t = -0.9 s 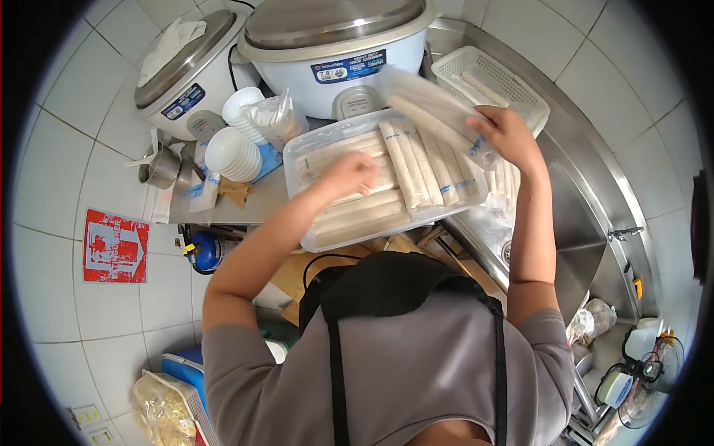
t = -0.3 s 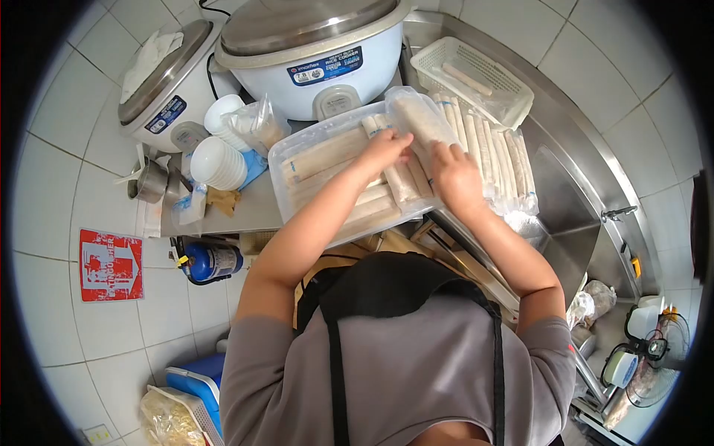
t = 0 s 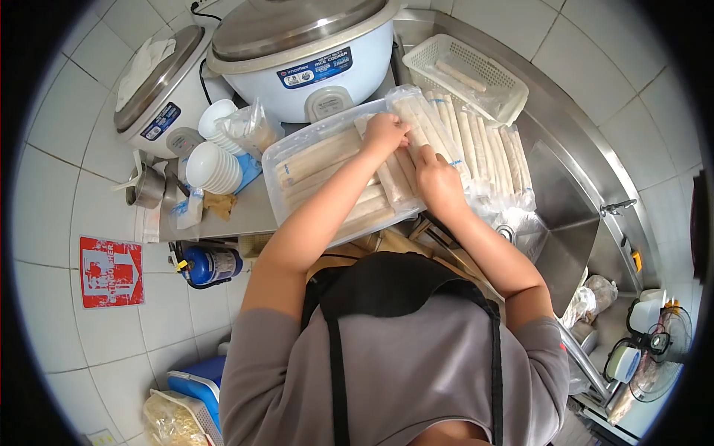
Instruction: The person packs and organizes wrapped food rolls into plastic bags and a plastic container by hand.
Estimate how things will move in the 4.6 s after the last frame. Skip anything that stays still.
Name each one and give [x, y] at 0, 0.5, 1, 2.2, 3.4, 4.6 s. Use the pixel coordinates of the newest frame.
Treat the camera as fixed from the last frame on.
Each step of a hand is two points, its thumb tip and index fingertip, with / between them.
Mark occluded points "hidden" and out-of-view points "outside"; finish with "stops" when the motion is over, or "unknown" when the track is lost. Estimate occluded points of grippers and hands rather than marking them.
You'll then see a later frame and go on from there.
clear plastic pack of rolls: [321, 156] [321, 156] [321, 156] [311, 165] [346, 117] [392, 151]
left hand: [409, 125]/[405, 129] [283, 161]/[283, 160] [285, 197]/[281, 194] [274, 174]/[271, 166] [314, 137]/[305, 122] [381, 125]/[363, 136]
right hand: [425, 170]/[423, 160] [414, 159]/[417, 148] [336, 197]/[334, 193] [321, 184]/[327, 178] [344, 139]/[359, 126] [442, 141]/[444, 126]

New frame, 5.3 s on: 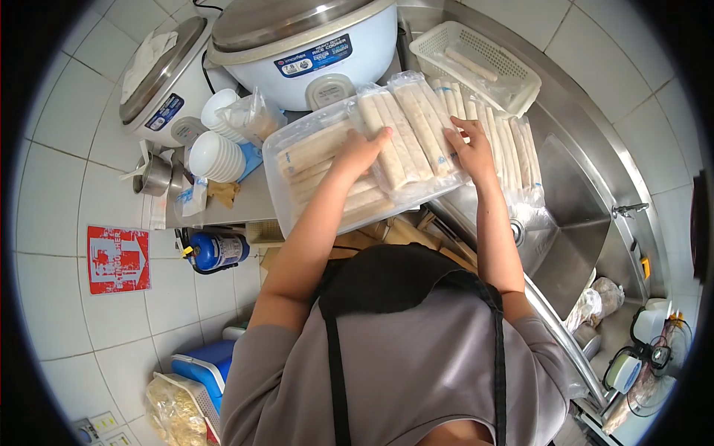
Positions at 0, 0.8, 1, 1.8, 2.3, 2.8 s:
clear plastic pack of rolls: [393, 139] [388, 141] [388, 142] [375, 146] [454, 70] [463, 76]
left hand: [392, 131]/[365, 137] [400, 133]/[388, 135] [390, 136]/[379, 141] [355, 140]/[357, 145] [369, 145]/[359, 146] [361, 147]/[357, 147]
right hand: [446, 132]/[451, 120] [449, 122]/[460, 102] [420, 109]/[425, 85] [366, 147]/[390, 124] [460, 69]/[456, 54] [468, 74]/[466, 62]

